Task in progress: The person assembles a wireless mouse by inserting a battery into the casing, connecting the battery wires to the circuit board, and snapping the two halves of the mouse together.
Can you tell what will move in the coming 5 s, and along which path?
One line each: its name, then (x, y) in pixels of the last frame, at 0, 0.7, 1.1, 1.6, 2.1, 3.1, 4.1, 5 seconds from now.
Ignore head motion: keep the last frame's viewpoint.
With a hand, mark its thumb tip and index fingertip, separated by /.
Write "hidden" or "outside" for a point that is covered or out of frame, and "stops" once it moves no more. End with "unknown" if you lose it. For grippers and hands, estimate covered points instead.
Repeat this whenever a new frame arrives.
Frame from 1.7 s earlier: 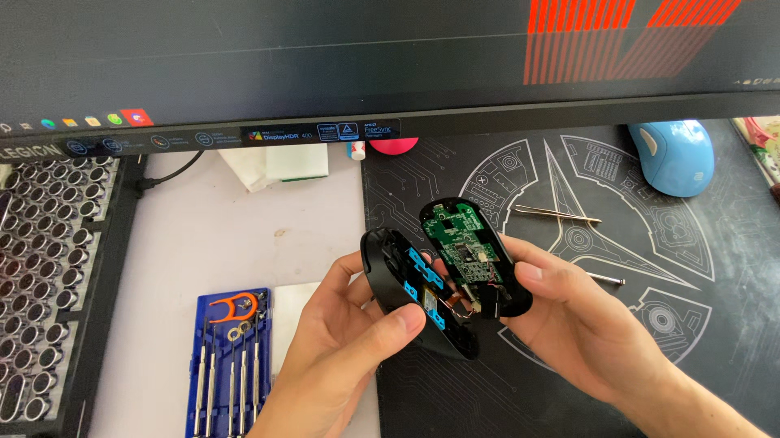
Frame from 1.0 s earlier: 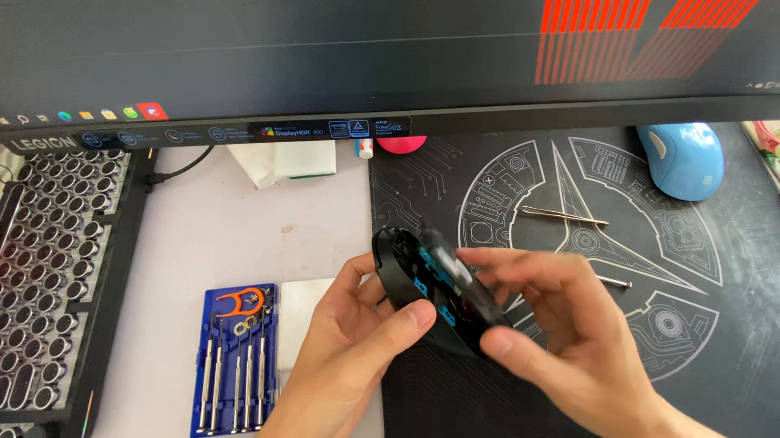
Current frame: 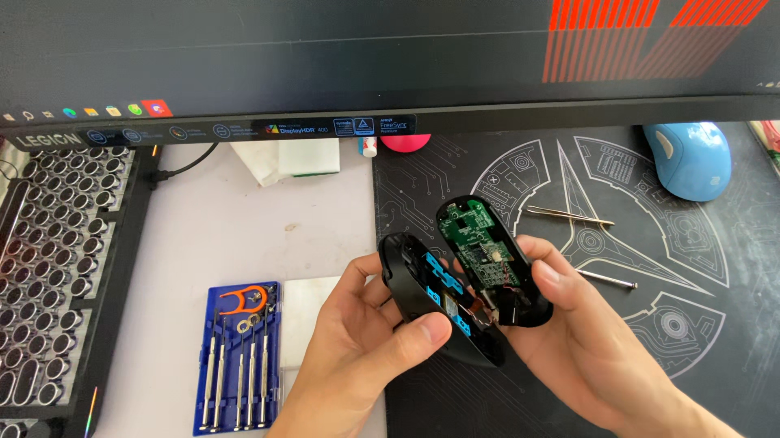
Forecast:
black mouse top shell with blue inner brackets: (439, 301) (446, 314) (447, 312) (447, 314) (443, 328) (465, 342) stops
black mouse base with green circuit board: (494, 260) (502, 264) (499, 268) (493, 280) (465, 294) (469, 301) stops
left hand: (438, 325)/(414, 268) (452, 350)/(422, 275) (449, 347)/(427, 267) (450, 349)/(427, 264) (443, 365)/(408, 240) (463, 364)/(439, 271) stops
right hand: (538, 266)/(500, 263) (548, 261)/(498, 251) (549, 269)/(510, 260) (544, 295)/(518, 285) (521, 321)/(491, 306) (520, 302)/(479, 304) stops

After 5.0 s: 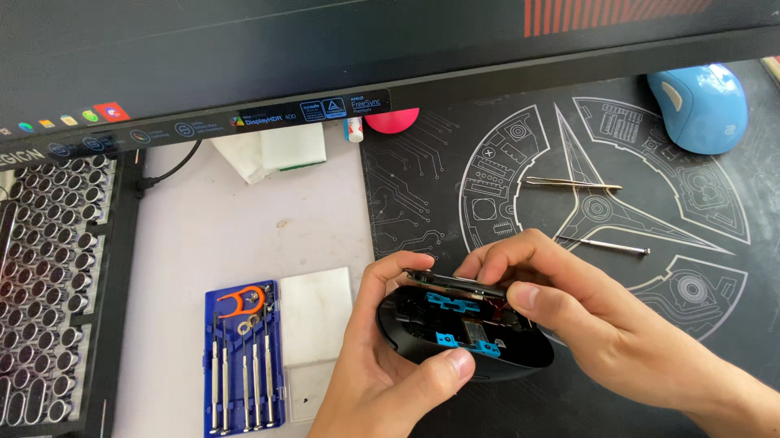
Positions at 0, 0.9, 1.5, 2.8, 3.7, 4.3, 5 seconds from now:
black mouse top shell with blue inner brackets: (464, 332) (454, 335) (463, 359) (459, 356) (461, 359) stops
black mouse base with green circuit board: (467, 287) (466, 283) (462, 317) (457, 329) (458, 334) stops
left hand: (463, 357)/(435, 262) (452, 319)/(435, 260) (450, 330)/(452, 315) (444, 353)/(439, 359) (436, 368)/(447, 360) (432, 369)/(452, 364) (442, 383)/(446, 326)
right hand: (520, 281)/(476, 290) (521, 282)/(480, 286) (497, 320)/(469, 325) (481, 380)/(500, 337) (481, 385)/(499, 318) (482, 386)/(518, 317) (484, 389)/(524, 319)

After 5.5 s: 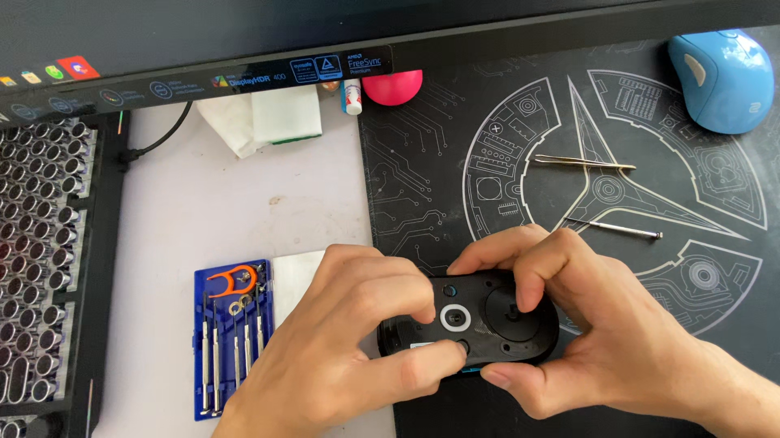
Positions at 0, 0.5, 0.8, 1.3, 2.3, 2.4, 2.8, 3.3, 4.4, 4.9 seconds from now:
left hand: (441, 364)/(440, 325) (434, 328)/(451, 347) (438, 329)/(450, 345) (437, 333)/(450, 343) (438, 329)/(447, 342) (439, 332)/(448, 342) (443, 334)/(448, 345) (432, 327)/(446, 343) (443, 335)/(451, 348) (442, 338)/(451, 347)

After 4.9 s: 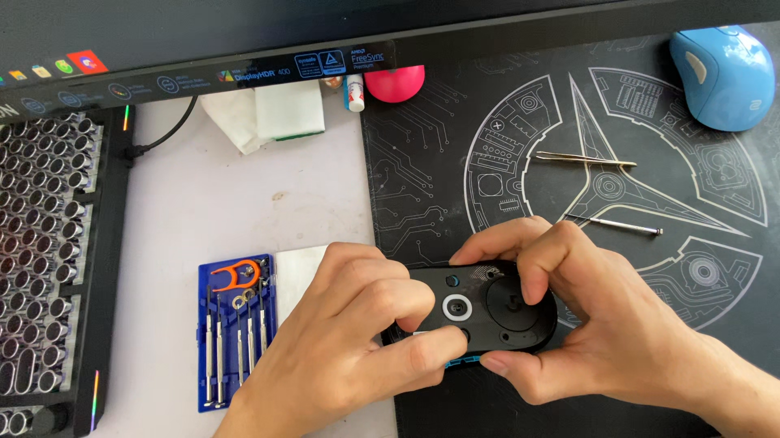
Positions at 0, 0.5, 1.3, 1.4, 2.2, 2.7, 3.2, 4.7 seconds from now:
left hand: (444, 330)/(453, 339) (442, 327)/(450, 338) (430, 317)/(450, 340) (427, 318)/(449, 341) (435, 320)/(452, 339) (443, 325)/(450, 339) (444, 325)/(452, 339) (436, 321)/(450, 340)

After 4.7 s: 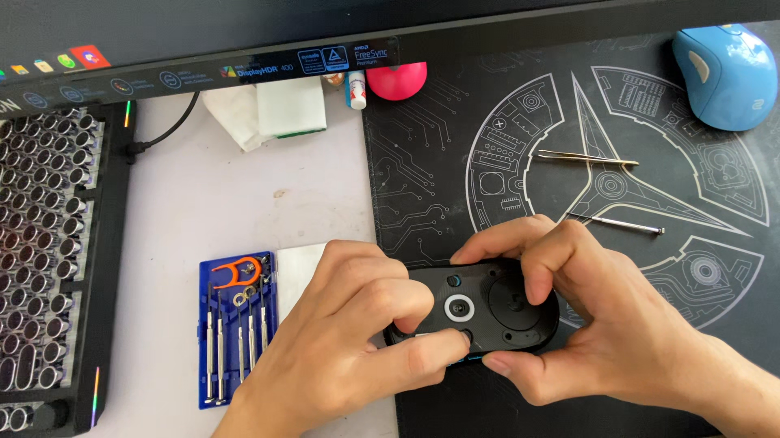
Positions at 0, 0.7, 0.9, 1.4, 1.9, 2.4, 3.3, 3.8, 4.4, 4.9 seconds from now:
left hand: (438, 319)/(451, 337) (451, 337)/(466, 336) (450, 335)/(464, 334) (456, 335)/(476, 331) (456, 337)/(468, 328) (446, 338)/(471, 330) (472, 335)/(452, 356) (472, 335)/(463, 354) (461, 336)/(482, 343) (450, 337)/(464, 315)
right hand: (487, 361)/(540, 294) (490, 365)/(541, 296) (489, 362)/(541, 294) (489, 363)/(544, 294) (490, 360)/(542, 292) (490, 362)/(544, 294) (495, 358)/(546, 305) (496, 358)/(548, 305) (496, 360)/(548, 301) (493, 384)/(500, 267)

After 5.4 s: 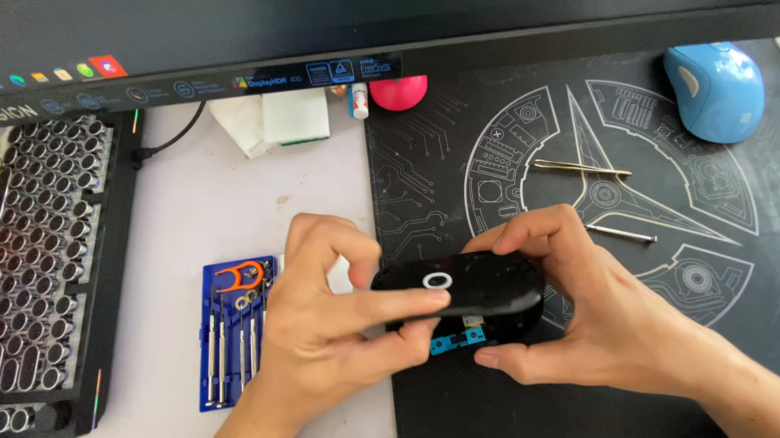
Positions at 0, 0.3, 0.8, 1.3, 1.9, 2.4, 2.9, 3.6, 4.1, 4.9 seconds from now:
black mouse top shell with blue inner brackets: (463, 326) (471, 327) (493, 327) (534, 326) (538, 298) (501, 290) (497, 292) (498, 319) (495, 317) (470, 298)
black mouse base with green circuit board: (456, 286) (451, 280) (440, 258) (433, 257) (422, 248) (411, 236) (414, 238) (437, 256) (437, 257) (423, 248)
left hand: (434, 298)/(441, 291) (436, 297)/(431, 266) (417, 281)/(409, 248) (405, 275)/(405, 245) (395, 268)/(395, 240) (388, 263)/(379, 230) (389, 264)/(379, 230) (419, 280)/(411, 246) (419, 280)/(408, 246) (408, 274)/(392, 239)
right hand: (490, 361)/(505, 254) (496, 356)/(508, 241) (528, 318)/(520, 229) (555, 261)/(480, 250) (556, 240)/(473, 246) (546, 261)/(463, 231) (547, 268)/(465, 229) (535, 308)/(483, 232) (527, 302)/(480, 240) (500, 330)/(478, 213)

